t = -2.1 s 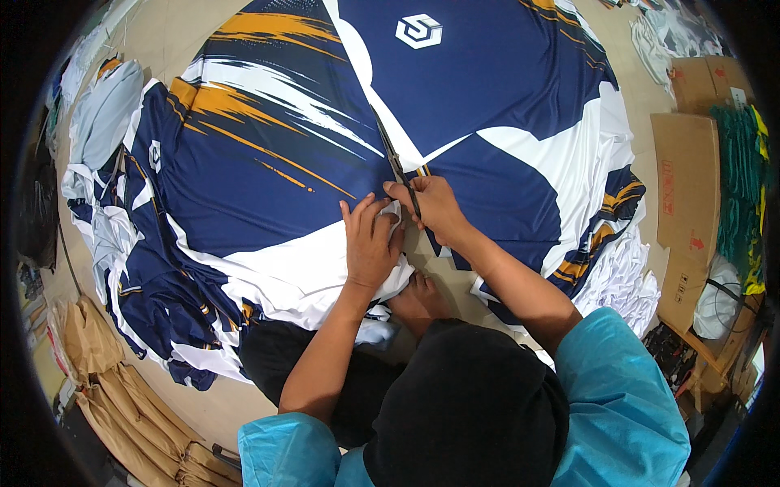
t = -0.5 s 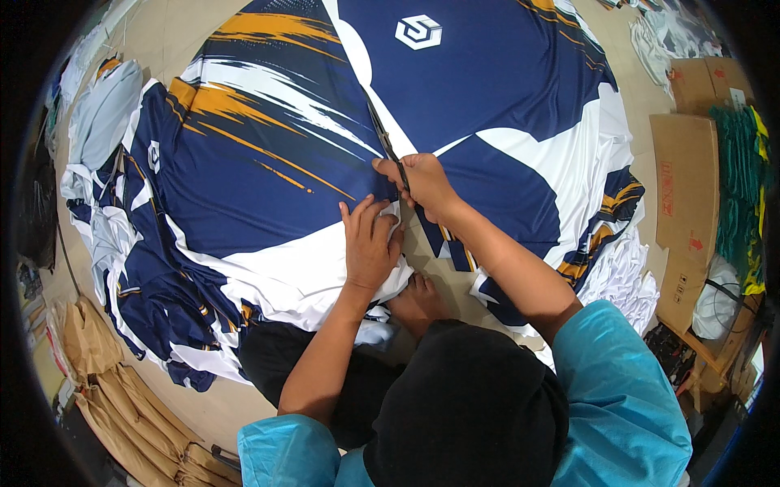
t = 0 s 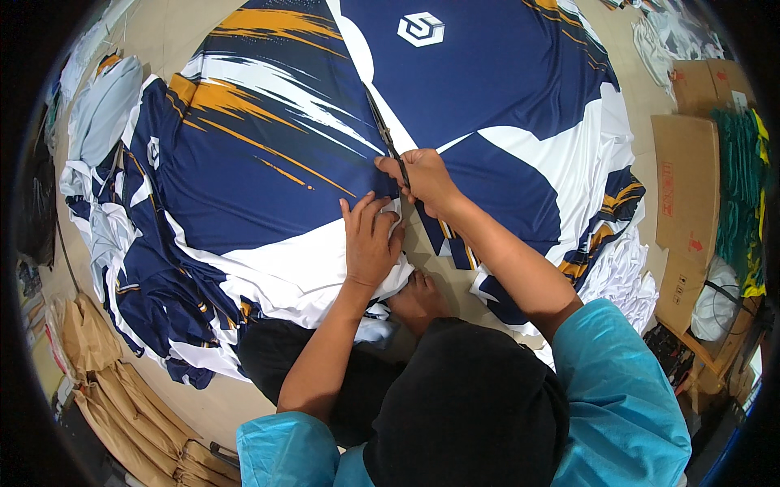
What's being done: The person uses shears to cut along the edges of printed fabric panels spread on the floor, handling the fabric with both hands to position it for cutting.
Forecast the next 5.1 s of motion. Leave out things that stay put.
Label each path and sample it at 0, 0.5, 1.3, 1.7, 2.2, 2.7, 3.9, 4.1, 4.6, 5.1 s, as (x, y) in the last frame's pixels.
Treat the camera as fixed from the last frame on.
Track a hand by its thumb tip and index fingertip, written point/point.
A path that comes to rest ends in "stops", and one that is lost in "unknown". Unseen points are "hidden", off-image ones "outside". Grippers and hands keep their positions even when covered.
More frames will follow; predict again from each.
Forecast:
black metal shears: (388, 140) (385, 133) (382, 123) (379, 115) (378, 111) (374, 104) (369, 92) (370, 93) (365, 83) (364, 78)
right hand: (376, 160)/(398, 178) (374, 150)/(393, 170) (371, 139)/(390, 161) (368, 134)/(389, 156) (365, 128)/(383, 146) (362, 121)/(377, 137) (357, 111)/(372, 127) (358, 112)/(372, 126) (352, 103)/(368, 116) (351, 97)/(367, 112)

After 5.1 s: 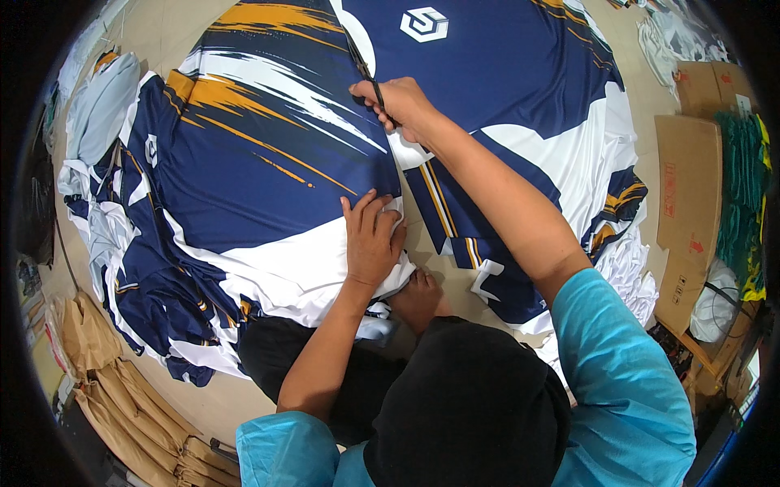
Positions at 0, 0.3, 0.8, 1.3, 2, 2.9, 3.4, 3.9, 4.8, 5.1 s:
black metal shears: (366, 73) (365, 72) (363, 64) (361, 63) (358, 53) (355, 45) (354, 41) (354, 40) (540, 102) (560, 162)
navy, white and orange printed fabric sheet: (361, 149) (361, 149) (362, 148) (361, 150) (360, 150) (361, 150) (361, 150) (361, 150) (355, 157) (338, 183)
left hand: (400, 223)/(395, 218) (400, 223)/(395, 218) (400, 226)/(396, 218) (401, 223)/(396, 218) (401, 224)/(395, 217) (400, 225)/(396, 217) (401, 224)/(396, 217) (402, 223)/(396, 217) (263, 232)/(224, 211) (278, 287)/(251, 275)
right hand: (352, 93)/(369, 108) (351, 91)/(367, 105) (347, 81)/(364, 96) (346, 82)/(363, 94) (342, 72)/(358, 83) (338, 64)/(354, 74) (338, 60)/(354, 69) (336, 58)/(352, 66) (523, 118)/(557, 109) (539, 172)/(569, 163)

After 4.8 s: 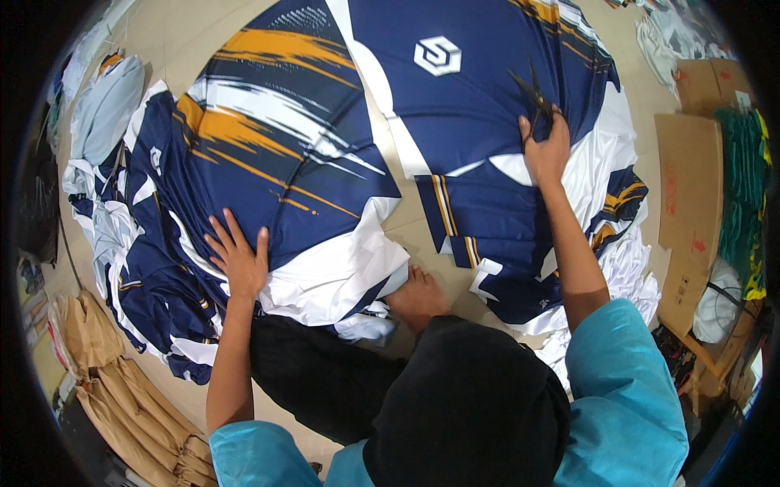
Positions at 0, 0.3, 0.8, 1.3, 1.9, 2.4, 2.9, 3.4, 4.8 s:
black metal shears: (537, 101) (558, 161) (468, 18) (449, 29) (428, 42) (452, 59) (476, 77) (500, 98) (393, 162)
navy, white and orange printed fabric sheet: (353, 158) (337, 183) (334, 192) (338, 197) (339, 191) (341, 190) (340, 183) (336, 174) (343, 150)
left hand: (264, 232)/(226, 211) (279, 286)/(252, 275) (250, 120)/(238, 101) (255, 187)/(246, 178) (255, 174)/(249, 165) (221, 173)/(208, 174) (250, 97)/(226, 76) (291, 205)/(260, 172) (344, 157)/(333, 155)
right hand: (521, 118)/(555, 108) (538, 171)/(567, 162) (467, 15)/(476, 1) (467, 18)/(472, 9) (454, 56)/(452, 40) outside outside (490, 122)/(516, 110) (383, 184)/(401, 203)

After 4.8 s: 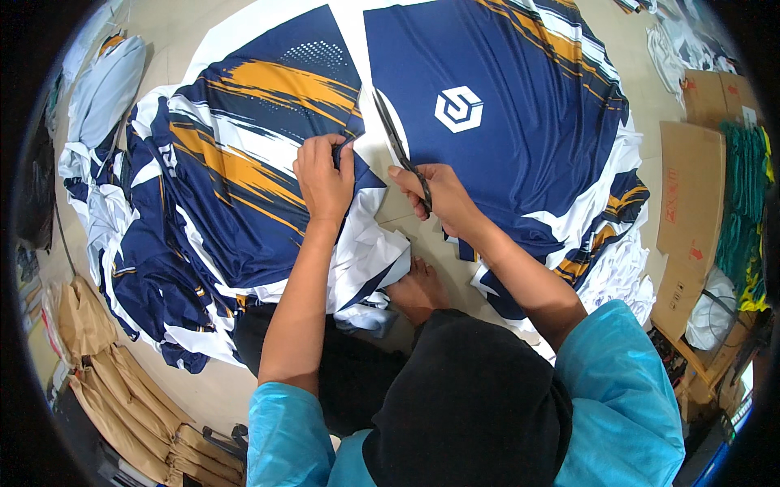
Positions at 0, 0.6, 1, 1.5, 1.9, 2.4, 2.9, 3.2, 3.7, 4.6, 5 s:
black metal shears: (401, 151) (382, 124) (381, 121) (381, 121) (381, 122) (378, 115) (379, 115) (379, 115) (375, 105) stops
left hand: (350, 144)/(339, 141) (352, 149)/(343, 143) (354, 149)/(346, 144) (354, 149)/(346, 144) (354, 149)/(346, 143) (353, 150)/(345, 144) (353, 151)/(346, 144) (353, 150)/(346, 144) (354, 150)/(346, 144) (287, 114)/(250, 99) unknown
right hand: (390, 173)/(407, 194) (371, 147)/(392, 166) (371, 143)/(394, 163) (370, 145)/(393, 163) (370, 147)/(391, 163) (367, 140)/(392, 155) (368, 141)/(389, 153) (368, 142)/(390, 155) (364, 134)/(382, 147) (364, 130)/(385, 144) (364, 128)/(388, 144)

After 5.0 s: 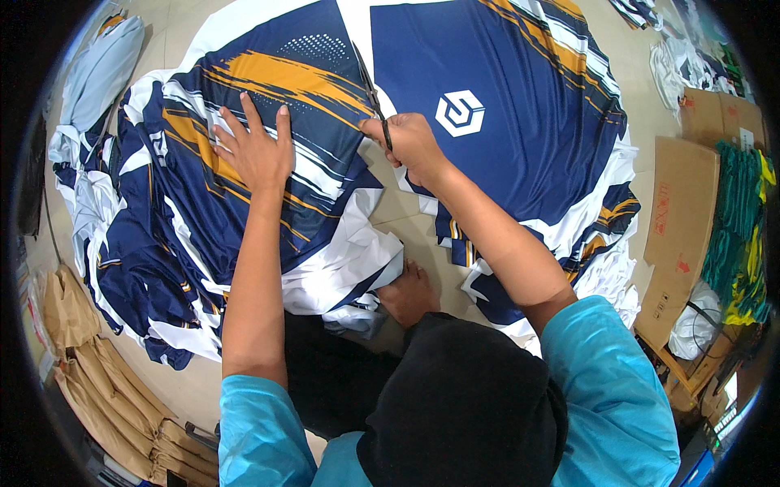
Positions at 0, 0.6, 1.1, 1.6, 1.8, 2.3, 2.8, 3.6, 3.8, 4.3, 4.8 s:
black metal shears: (374, 100) (374, 101) (371, 90) (371, 89) (370, 90) (365, 79) (363, 72) (360, 64) (359, 62) (358, 57) (356, 52)
right hand: (363, 126)/(386, 144) (363, 128)/(386, 146) (357, 116)/(379, 130) (356, 117)/(377, 128) (355, 115)/(376, 127) (352, 106)/(372, 118) (351, 99)/(371, 112) (346, 87)/(364, 100) (345, 85)/(363, 99) (343, 80)/(360, 94) (341, 76)/(358, 90)

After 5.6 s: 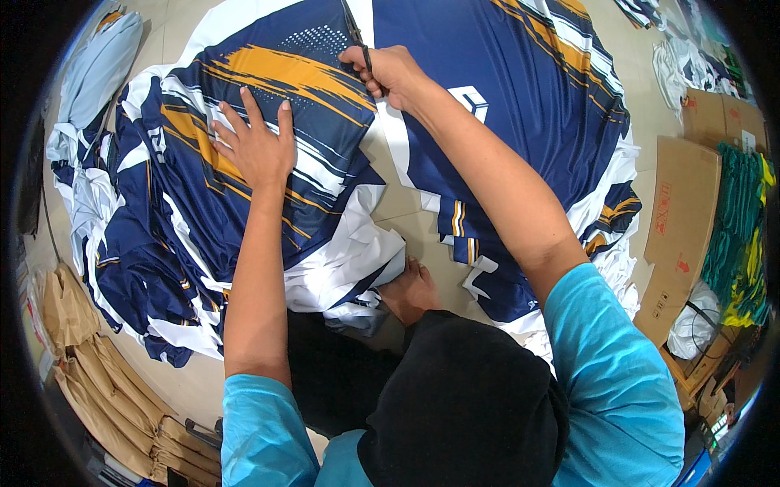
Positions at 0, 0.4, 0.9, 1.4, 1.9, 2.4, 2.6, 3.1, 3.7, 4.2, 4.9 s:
black metal shears: (357, 37) (354, 38) (354, 30) (354, 31) (351, 26) (351, 21) (351, 20) (349, 17) (359, 14) (355, 13) (358, 1)
right hand: (339, 58)/(353, 72) (338, 61)/(353, 73) (337, 53)/(353, 63) (335, 55)/(351, 63) (333, 46)/(348, 58) (329, 39)/(347, 49) (330, 39)/(347, 49) (326, 33)/(345, 43) (335, 20)/(348, 31) (325, 10)/(344, 19) outside/(344, 7)

